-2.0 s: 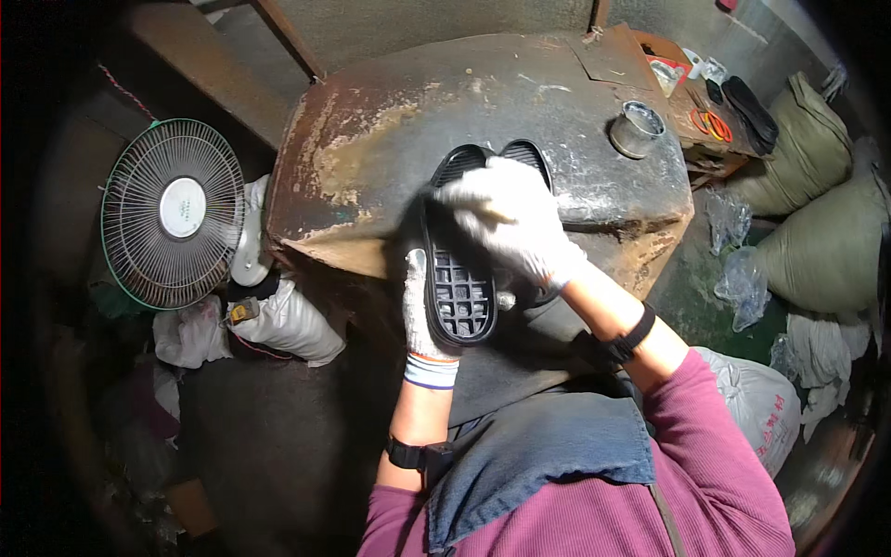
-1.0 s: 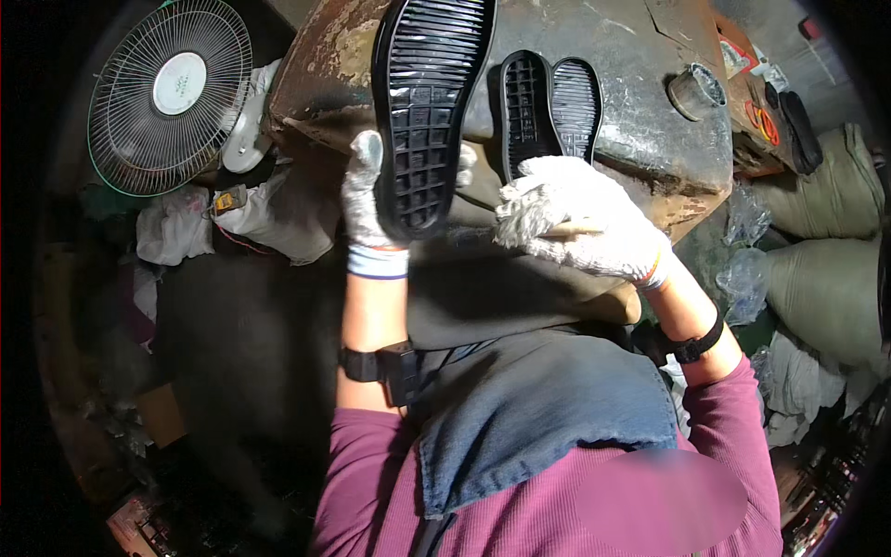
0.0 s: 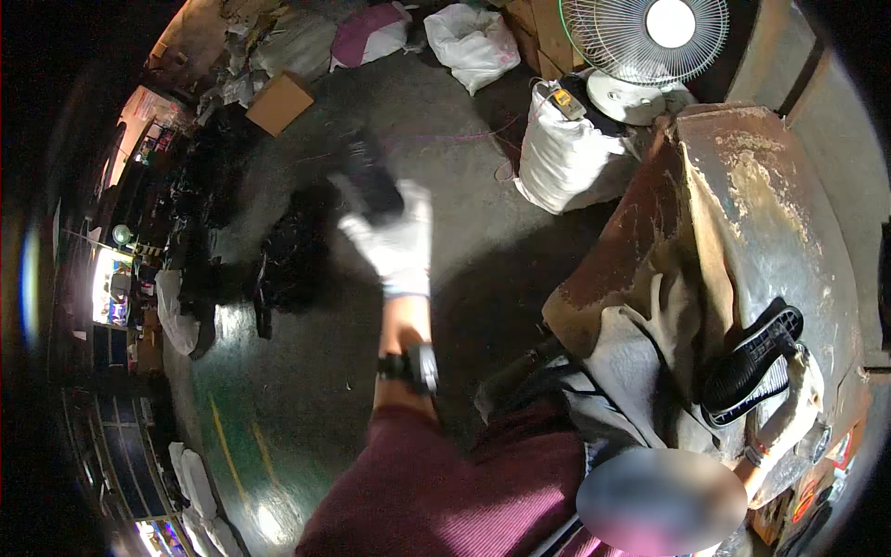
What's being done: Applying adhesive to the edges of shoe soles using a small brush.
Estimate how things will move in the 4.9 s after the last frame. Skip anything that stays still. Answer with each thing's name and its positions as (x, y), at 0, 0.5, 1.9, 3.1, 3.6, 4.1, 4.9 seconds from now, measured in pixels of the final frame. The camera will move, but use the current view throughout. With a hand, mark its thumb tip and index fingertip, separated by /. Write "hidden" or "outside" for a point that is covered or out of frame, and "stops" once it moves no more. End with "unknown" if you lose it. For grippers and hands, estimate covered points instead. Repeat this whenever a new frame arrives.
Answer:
black shoe sole: (752, 356) (752, 356) (799, 332) (805, 363) (777, 386) (760, 391) (766, 383)
small adhesive brush: (796, 352) (810, 392) (815, 471) (774, 423) (818, 412) (817, 401) (817, 396)
left hand: (383, 217)/(423, 192) (721, 346)/(721, 337) (792, 301)/(796, 321) (791, 327)/(798, 363) (780, 350)/(773, 379) (764, 348)/(760, 397) (767, 343)/(772, 391)
right hand: (802, 372)/(804, 359) (814, 428)/(820, 415) (817, 483)/(820, 475) (773, 423)/(781, 413) (817, 408)/(823, 404) (814, 393)/(822, 384) (810, 389)/(814, 380)

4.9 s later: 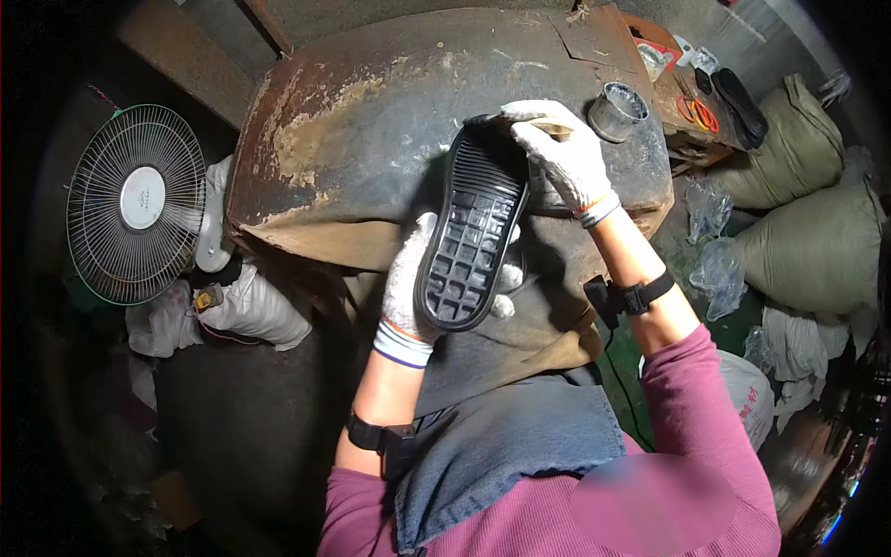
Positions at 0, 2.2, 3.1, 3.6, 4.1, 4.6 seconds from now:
black shoe sole: (473, 226) (411, 266) hidden hidden hidden hidden
black shoe sole: (496, 247) (496, 247) (496, 247) (480, 214) (481, 117) (536, 163)
small adhesive brush: (529, 127) (450, 148) (490, 125) (636, 90) (637, 97) (551, 82)
left hand: (422, 217)/(492, 211) (354, 272)/(432, 261) (267, 327)/(272, 304) (469, 229)/(466, 220) (386, 180)/(470, 149) (437, 179)/(507, 173)
right hand: (513, 141)/(506, 128) (432, 152)/(422, 139) (496, 128)/(492, 100) (640, 82)/(640, 79) (652, 98)/(649, 90) (581, 85)/(569, 68)

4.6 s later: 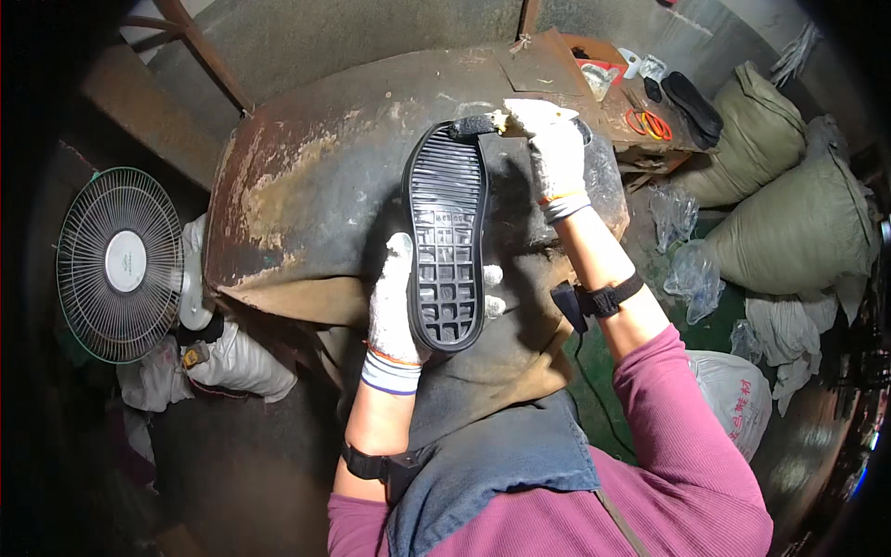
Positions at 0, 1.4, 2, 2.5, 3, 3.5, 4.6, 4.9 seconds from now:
black shoe sole: (447, 237) (444, 268) (443, 284) (419, 289) (426, 299) (373, 290) (395, 364) (228, 555)
small adhesive brush: (494, 124) (518, 185) (493, 171) (483, 219) (468, 193) (426, 348) (489, 206) (440, 213)
left hand: (388, 238)/(455, 223) (412, 261)/(450, 260) (399, 263)/(464, 255) (385, 277)/(445, 262) (393, 279)/(452, 262) (349, 275)/(409, 247) (416, 329)/(423, 328) (254, 546)/(248, 511)
right hand: (523, 122)/(510, 106) (522, 178)/(517, 169) (483, 174)/(475, 164) (460, 226)/(450, 208) (464, 205)/(457, 193) (440, 356)/(417, 345) (494, 201)/(486, 189) (460, 195)/(454, 180)

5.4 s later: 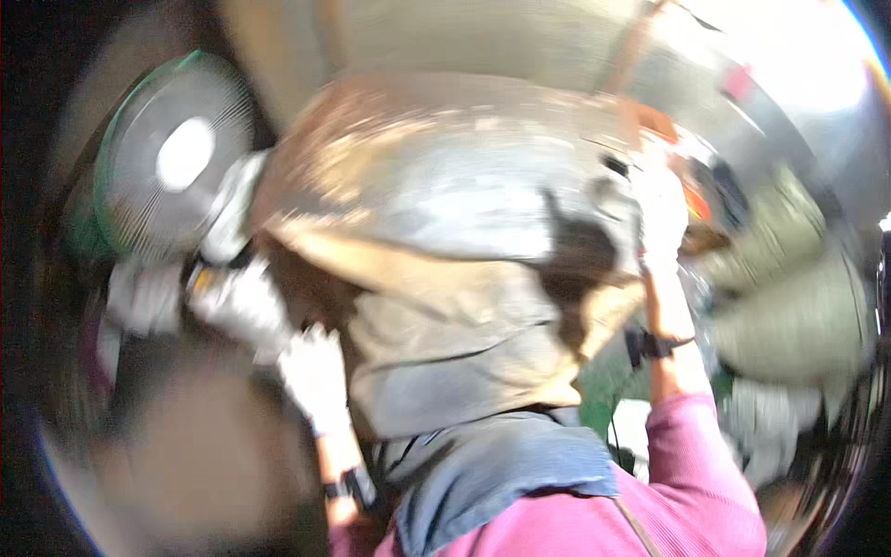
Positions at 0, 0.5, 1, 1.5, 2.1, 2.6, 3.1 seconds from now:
small adhesive brush: (626, 171) (635, 197) (646, 191) (646, 191) hidden hidden hidden
left hand: (328, 338)/(319, 338) (271, 366)/(286, 349) (311, 256)/(310, 239) (338, 194)/(330, 182) (357, 196)/(349, 182) (309, 457)/(320, 450) outside
right hand: (642, 184)/(647, 169) (646, 188)/(640, 180) (486, 220)/(473, 200) (467, 237)/(454, 214) (483, 243)/(474, 219) (443, 237)/(438, 225) (216, 331)/(216, 327)

